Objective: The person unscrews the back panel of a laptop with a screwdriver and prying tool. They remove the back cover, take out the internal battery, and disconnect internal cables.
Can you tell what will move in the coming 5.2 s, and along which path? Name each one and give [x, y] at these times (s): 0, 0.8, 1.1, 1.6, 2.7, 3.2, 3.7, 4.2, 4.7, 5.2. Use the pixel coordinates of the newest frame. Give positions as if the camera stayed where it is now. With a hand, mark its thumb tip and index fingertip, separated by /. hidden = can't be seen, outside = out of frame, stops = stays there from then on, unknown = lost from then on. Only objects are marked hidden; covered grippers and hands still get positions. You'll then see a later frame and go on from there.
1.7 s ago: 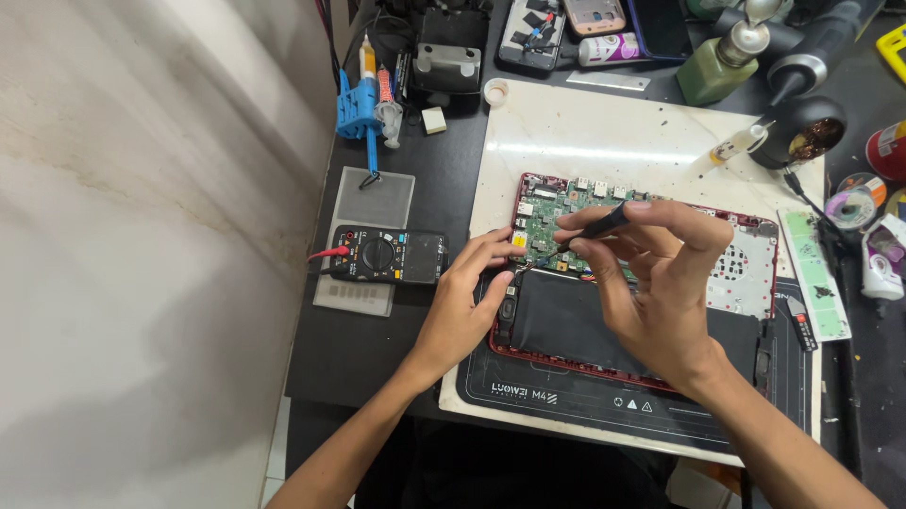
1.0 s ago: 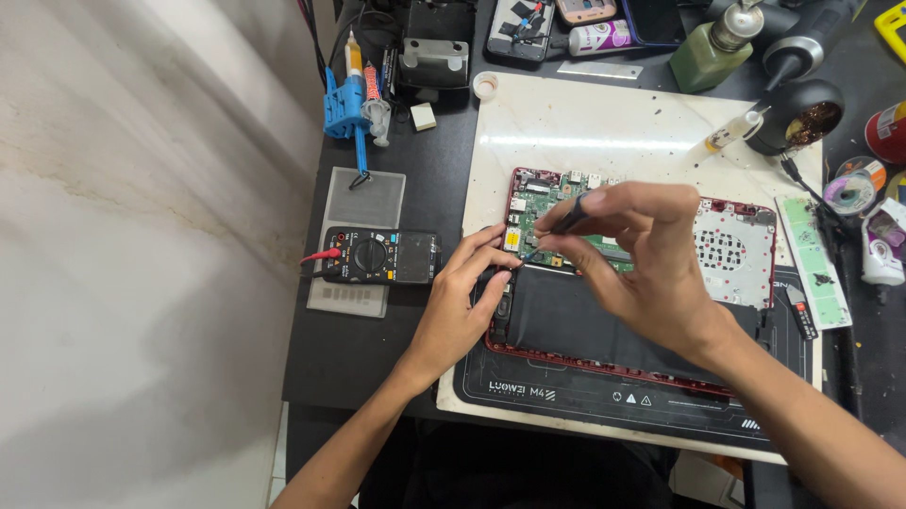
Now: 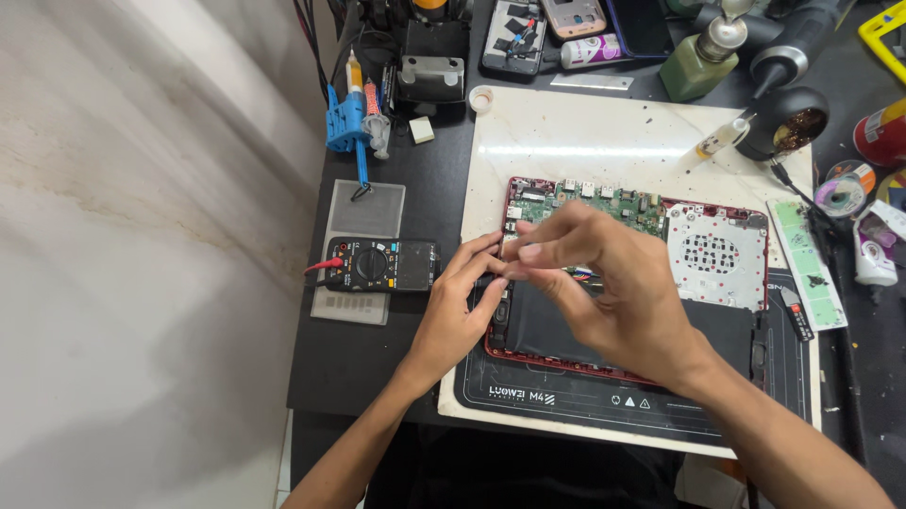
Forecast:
dark precision screwdriver: [518, 263] [519, 255] [520, 255] [514, 268] [524, 271] [541, 244] [886, 180] outside outside outside
left hand: [503, 282]/[506, 271] [501, 283]/[507, 266] [501, 284]/[506, 272] [501, 286]/[506, 275] [505, 286]/[507, 273] [506, 289]/[504, 272] [501, 285]/[490, 279] [632, 371]/[630, 352] [802, 361]/[822, 347] [794, 355]/[814, 339]
right hand: [523, 274]/[545, 252] [529, 283]/[547, 243] [530, 280]/[548, 243] [532, 291]/[535, 257] [524, 294]/[545, 262] [545, 263]/[567, 226] [879, 175]/outside outside/[897, 280] [885, 366]/[839, 280] [878, 350]/[833, 263]

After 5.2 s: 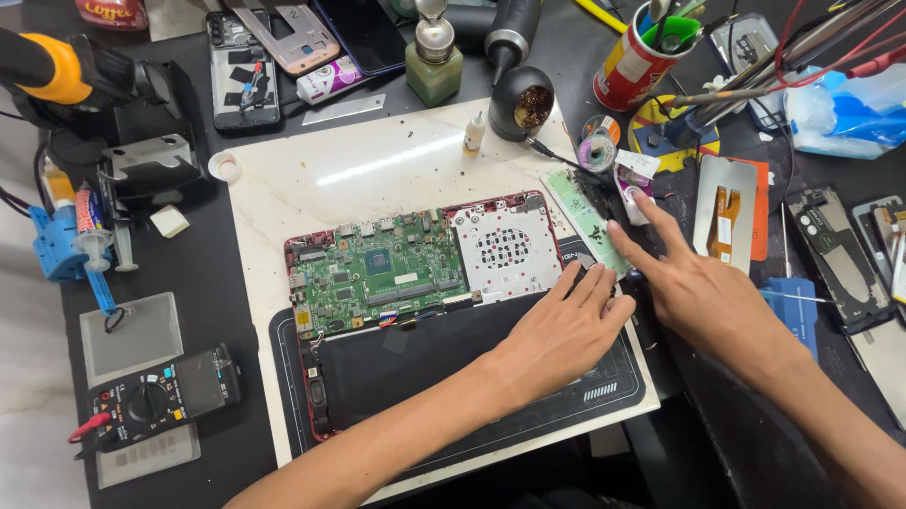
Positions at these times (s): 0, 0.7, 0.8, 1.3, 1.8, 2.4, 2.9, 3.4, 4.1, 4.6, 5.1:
dark precision screwdriver: [796, 297] [801, 306] [808, 315] [793, 303] [809, 294] [800, 273] [682, 286] [638, 283] stops
left hand: [602, 323]/[611, 304] [607, 333]/[612, 311] [608, 333]/[611, 312] [606, 335]/[611, 311] [598, 323]/[619, 293] [579, 245]/[603, 227] [531, 286]/[555, 271] [525, 301]/[549, 283] [534, 311]/[556, 294] [551, 314]/[559, 296] [561, 313]/[563, 295]
right hand: [663, 289]/[608, 225] [669, 296]/[609, 234] [675, 299]/[615, 238] [658, 291]/[600, 231] [681, 273]/[618, 221] [786, 291]/[766, 210] [662, 296]/[690, 241] [635, 283]/[706, 259] [639, 280]/[705, 256] [634, 280]/[698, 254] [631, 283]/[692, 258]

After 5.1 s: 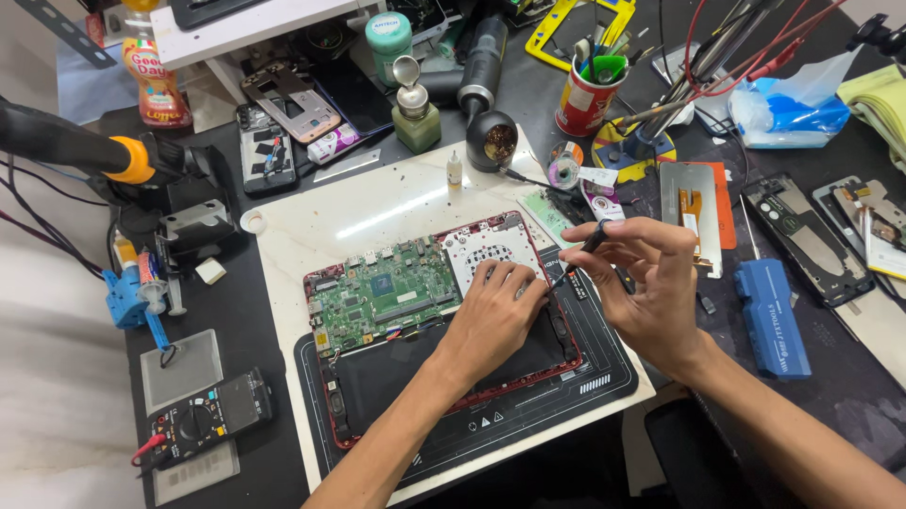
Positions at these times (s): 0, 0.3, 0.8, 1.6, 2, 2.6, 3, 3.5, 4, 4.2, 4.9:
dark precision screwdriver: [583, 250] [585, 252] [586, 253] [584, 258] [578, 266] [586, 271] [574, 267] [582, 273] [572, 277] [582, 271] [574, 272]
left hand: [542, 303]/[541, 287] [531, 301]/[539, 287] [515, 307]/[539, 287] [513, 307]/[537, 287] [512, 304]/[533, 290] [513, 309]/[533, 291] [526, 308]/[534, 292] [535, 310]/[535, 295] stops
right hand: [583, 259]/[619, 226] [585, 257]/[624, 224] [585, 257]/[623, 223] [581, 263]/[625, 232] [598, 260]/[627, 234] [596, 274]/[620, 247] [599, 275]/[617, 247] [587, 287]/[610, 255] [594, 289]/[608, 261] [589, 280]/[612, 250] [595, 282]/[610, 249]

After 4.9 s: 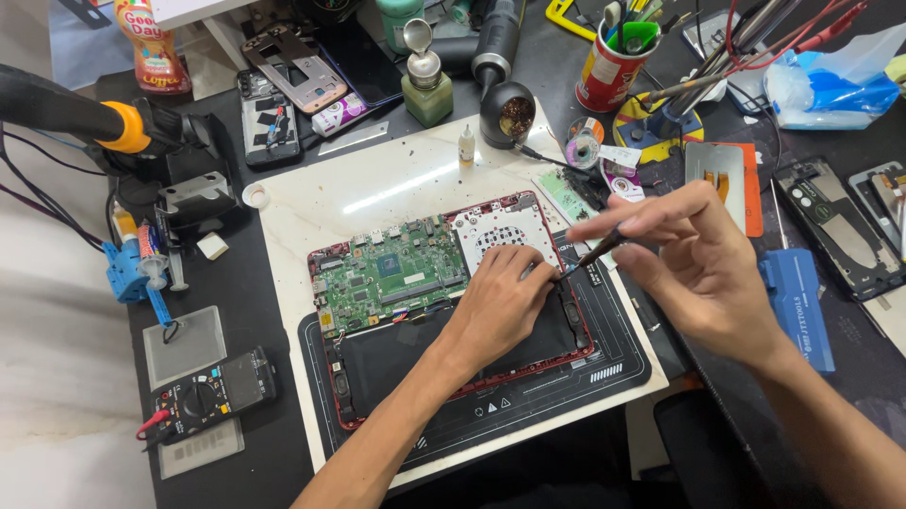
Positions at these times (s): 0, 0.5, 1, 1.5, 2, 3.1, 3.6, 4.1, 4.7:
dark precision screwdriver: [597, 252] [598, 253] [611, 236] [718, 272] [711, 278] [705, 290] stops
flat black laptop battery: [456, 348] [456, 348] [456, 348] [456, 348] [456, 348] [466, 355] [459, 365] [470, 361] [709, 429]
left hand: [548, 291]/[549, 274] [548, 290]/[549, 273] [551, 289]/[547, 272] [559, 284]/[548, 271] [603, 241]/[601, 227] [353, 364]/[345, 334] [384, 376]/[374, 347] [397, 353]/[391, 341] [642, 440]/[650, 410]
right hand: [617, 263]/[636, 228] [613, 268]/[632, 230] [637, 233]/[667, 192] [684, 211]/[692, 178] [680, 232]/[679, 202] [538, 390]/[502, 289] [533, 380]/[516, 301] [560, 389]/[546, 301] [768, 472]/[755, 361]

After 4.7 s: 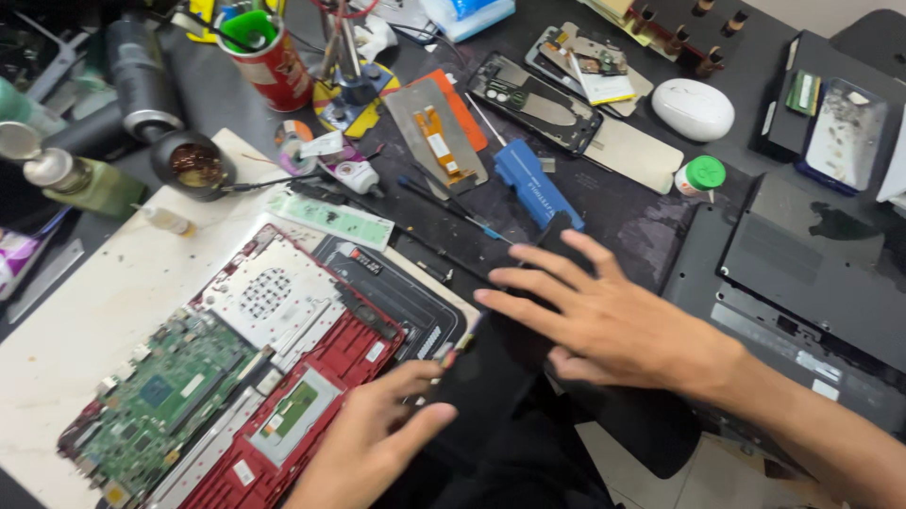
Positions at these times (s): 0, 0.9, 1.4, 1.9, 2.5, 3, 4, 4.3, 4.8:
flat black laptop battery: [495, 361] [642, 257] [623, 257] [528, 344] stops
small green-capped jar: [699, 177] [739, 158] [717, 165] hidden hidden hidden hidden hidden hidden
open red laptop chassis: [234, 396] [234, 396] [234, 396] [234, 396] [219, 423] [215, 419] [212, 420] [208, 423] [205, 428]
left hand: [449, 411]/[451, 375] [611, 299]/[607, 282] [598, 337]/[582, 292] [343, 425]/[351, 393] outside outside outside/[22, 506] outside/[24, 507] outside/[30, 506]
right hand: [552, 363]/[482, 291] [721, 168]/[757, 120] [706, 172]/[728, 112] unknown

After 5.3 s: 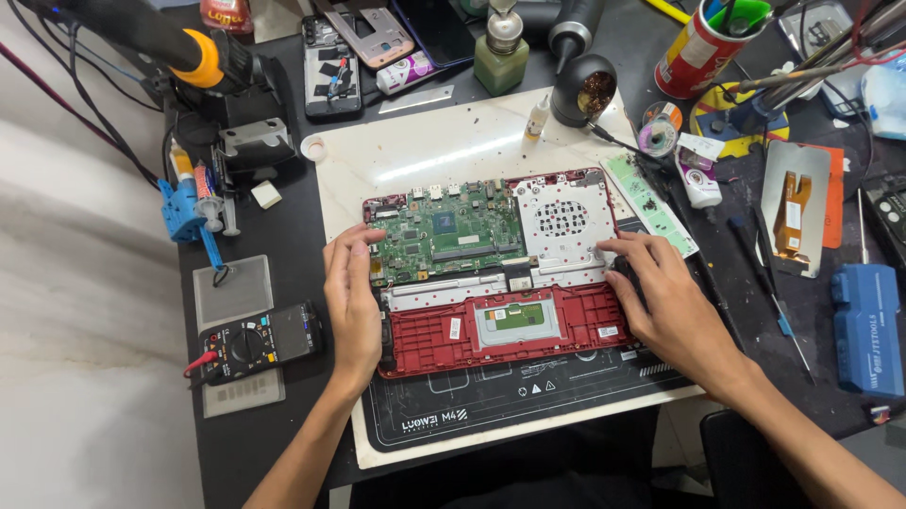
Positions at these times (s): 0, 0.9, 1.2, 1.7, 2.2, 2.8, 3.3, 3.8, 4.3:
thin black prying tool: [766, 247] [790, 235] [731, 195] [463, 232] [456, 258] [463, 267] [463, 268] [461, 261] [464, 258]
left hand: [357, 246]/[387, 239] [364, 242]/[389, 235] [371, 265]/[375, 246] [389, 288]/[379, 274] [398, 292]/[385, 280] [400, 294]/[387, 281] stops
right hand: [611, 277]/[606, 247] [782, 251]/[795, 221] [719, 205]/[712, 204] [443, 257]/[440, 247] [430, 273]/[429, 263] [426, 281]/[431, 273] stops

